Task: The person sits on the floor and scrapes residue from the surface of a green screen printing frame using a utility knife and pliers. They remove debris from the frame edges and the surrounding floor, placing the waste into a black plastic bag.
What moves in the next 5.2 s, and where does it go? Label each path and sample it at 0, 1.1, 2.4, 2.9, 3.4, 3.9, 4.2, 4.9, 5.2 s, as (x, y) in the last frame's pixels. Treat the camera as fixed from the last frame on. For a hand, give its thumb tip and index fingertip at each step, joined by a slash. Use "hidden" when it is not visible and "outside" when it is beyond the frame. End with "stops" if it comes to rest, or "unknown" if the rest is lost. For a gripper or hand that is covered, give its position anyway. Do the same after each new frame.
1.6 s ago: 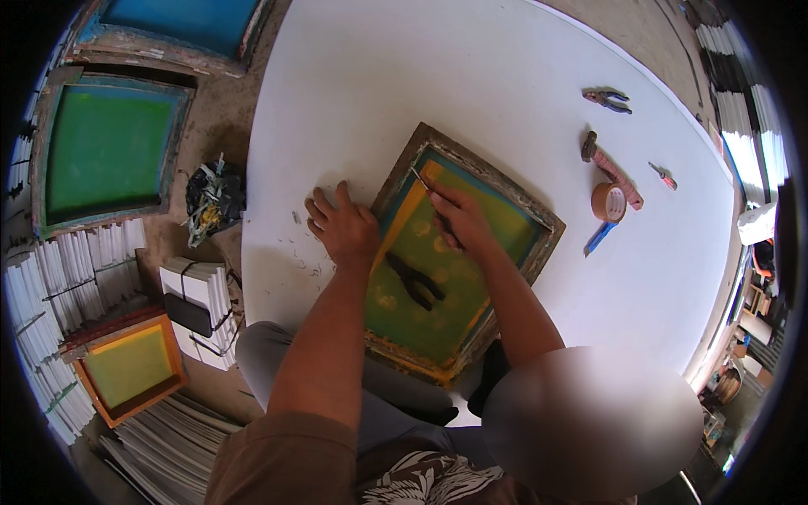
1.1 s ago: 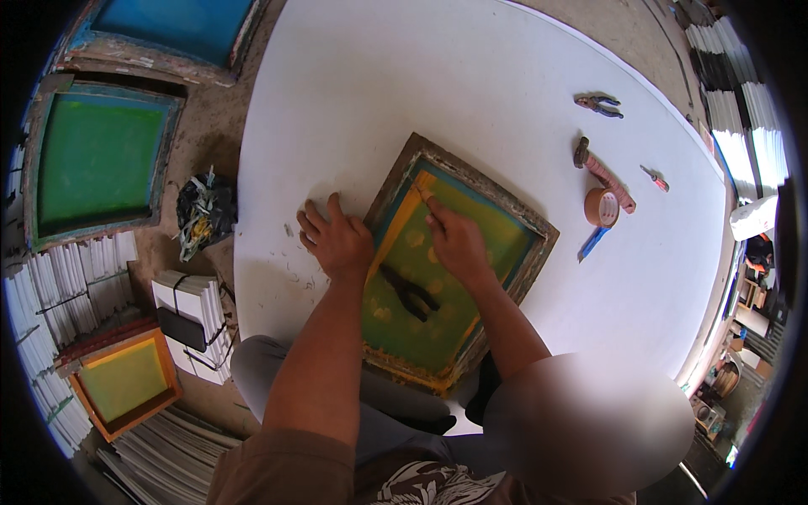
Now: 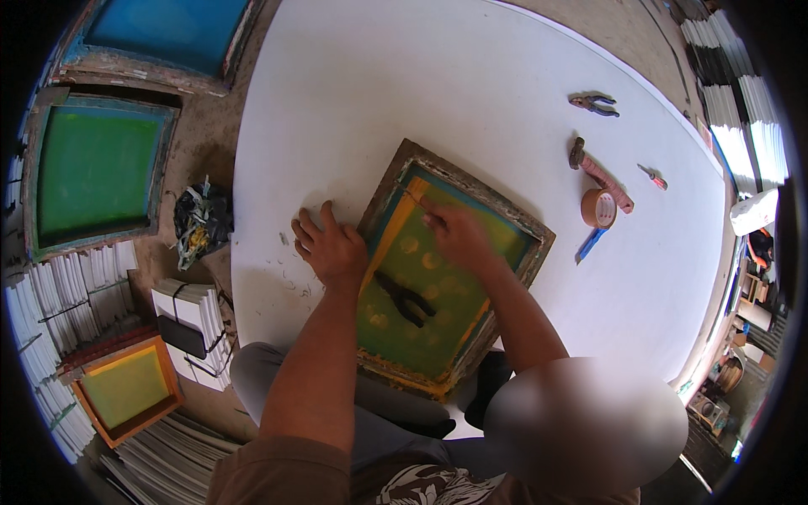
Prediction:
red-handled screwdriver: (427, 215) (427, 207) (420, 208) (420, 204) (415, 205) (415, 206) (428, 197) (416, 193) (406, 195)
right hand: (429, 220)/(426, 200) (430, 215)/(426, 193) (424, 207)/(423, 191) (422, 219)/(419, 191) (415, 214)/(415, 184) (416, 211)/(415, 185) (429, 206)/(428, 181) (414, 205)/(414, 179) (406, 205)/(410, 182)

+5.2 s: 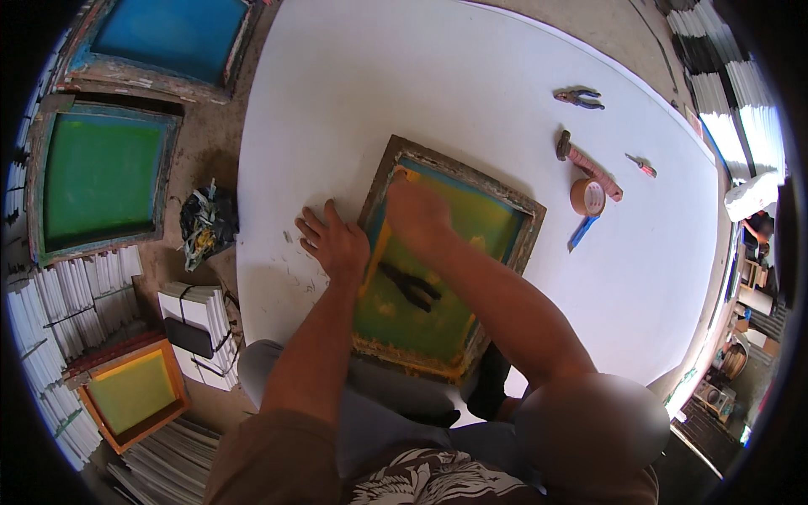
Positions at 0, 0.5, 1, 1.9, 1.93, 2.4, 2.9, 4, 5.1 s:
red-handled screwdriver: (403, 187) (404, 191) (429, 199) (423, 220) stops
black pliers: (408, 284) (408, 284) (408, 284) (415, 259) (414, 256) (389, 235) (387, 231) (393, 228) (406, 232)
right hand: (403, 199)/(406, 178) (412, 191)/(408, 163) (437, 210)/(435, 184) (414, 268)/(417, 250) (411, 262)/(414, 247) (382, 228)/(380, 237) (376, 216)/(375, 229) (384, 216)/(384, 228) (401, 213)/(390, 225)

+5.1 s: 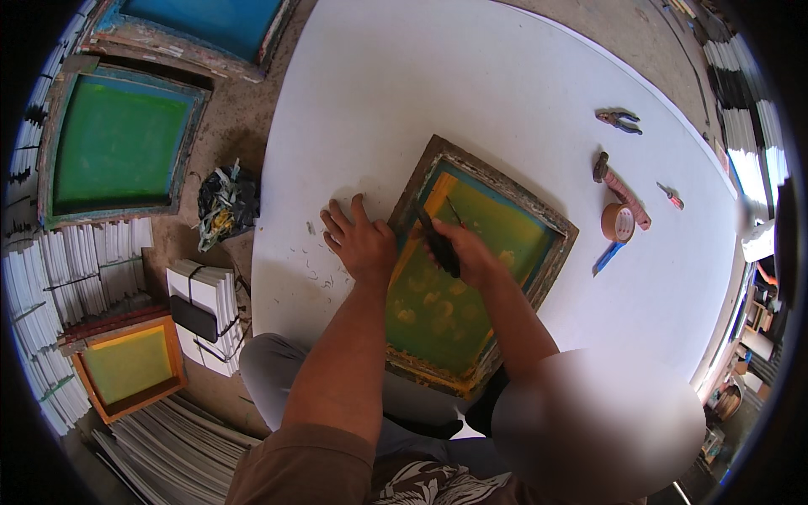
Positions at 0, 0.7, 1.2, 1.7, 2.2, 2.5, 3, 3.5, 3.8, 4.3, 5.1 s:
black pliers: (437, 240) (427, 222) (432, 216) (430, 217) (391, 227) (359, 225) (439, 219) (441, 216) (447, 212) stops
right hand: (431, 218)/(417, 229) (415, 219)/(425, 214) (419, 220)/(423, 221) (419, 218)/(427, 223) (371, 227)/(390, 234) (345, 212)/(350, 233) (425, 207)/(427, 222) (426, 207)/(439, 220) (430, 201)/(448, 221) (432, 217)/(446, 219) (431, 199)/(429, 214)

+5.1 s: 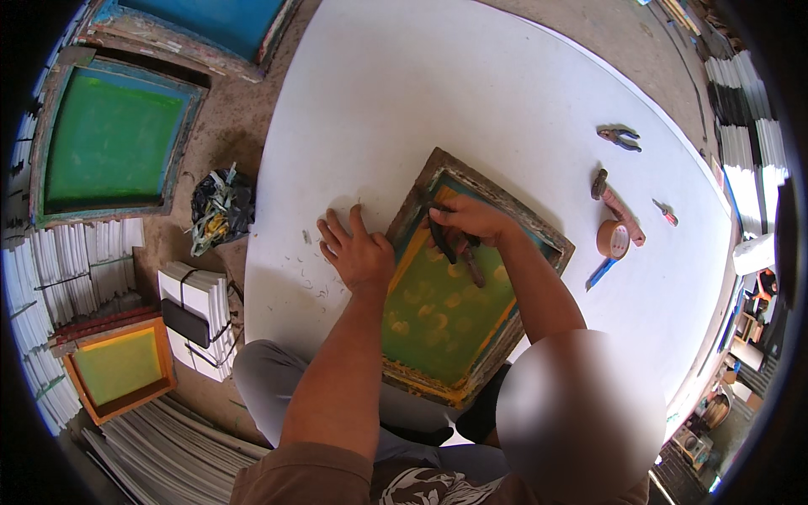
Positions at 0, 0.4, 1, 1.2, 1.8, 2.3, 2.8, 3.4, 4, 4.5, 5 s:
red-handled screwdriver: (470, 259) (470, 259) (470, 259) (470, 259) (470, 259) (470, 259) (459, 238) (451, 225) (456, 219) (478, 231) (494, 241)
black pliers: (444, 225) (440, 220) (427, 212) (415, 248) (411, 240) (436, 263) (422, 284) stops
right hand: (430, 211)/(426, 226) (422, 221)/(430, 228) (418, 225)/(431, 220) (405, 251)/(416, 248) (400, 237)/(401, 243) (426, 268)/(441, 265) (457, 238)/(464, 231) (448, 222)/(443, 207) (455, 223)/(437, 205) (477, 238)/(466, 217) (423, 301)/(436, 280)

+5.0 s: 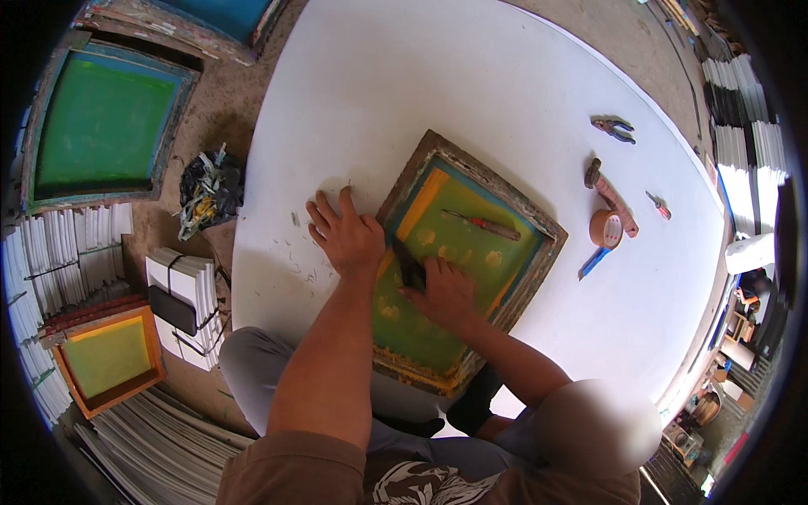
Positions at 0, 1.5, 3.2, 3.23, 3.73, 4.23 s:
black pliers: (410, 268) (419, 214) (417, 227) (413, 230) (427, 214) (432, 205)
right hand: (413, 287)/(427, 266) (410, 209)/(417, 212) (407, 217)/(403, 232) (404, 222)/(402, 236) (424, 197)/(410, 215) (427, 187)/(417, 212)

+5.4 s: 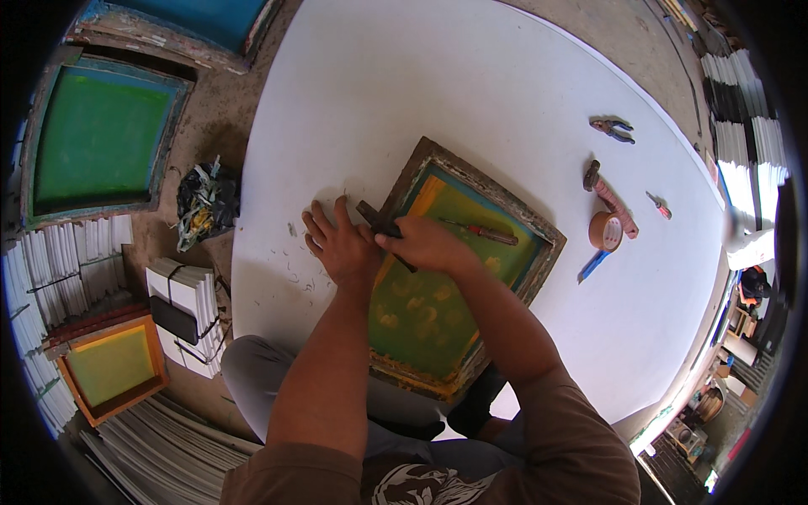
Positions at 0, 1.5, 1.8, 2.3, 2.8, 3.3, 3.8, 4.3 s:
black pliers: (384, 230) (391, 289) (347, 304) (314, 342) (303, 330) (379, 352) (538, 316) (527, 332)
left hand: (358, 227)/(339, 200) (330, 209)/(325, 196) (314, 292)/(325, 286) (319, 304)/(328, 304) (305, 294)/(310, 300) (384, 334)/(371, 327) (338, 310)/(325, 296) (347, 300)/(327, 280)
right hand: (379, 242)/(402, 246) (374, 277)/(385, 287) (339, 310)/(355, 303) (315, 352)/(324, 323) (392, 330)/(403, 320) (377, 352)/(380, 328) (524, 312)/(544, 308) (462, 289)/(472, 283)

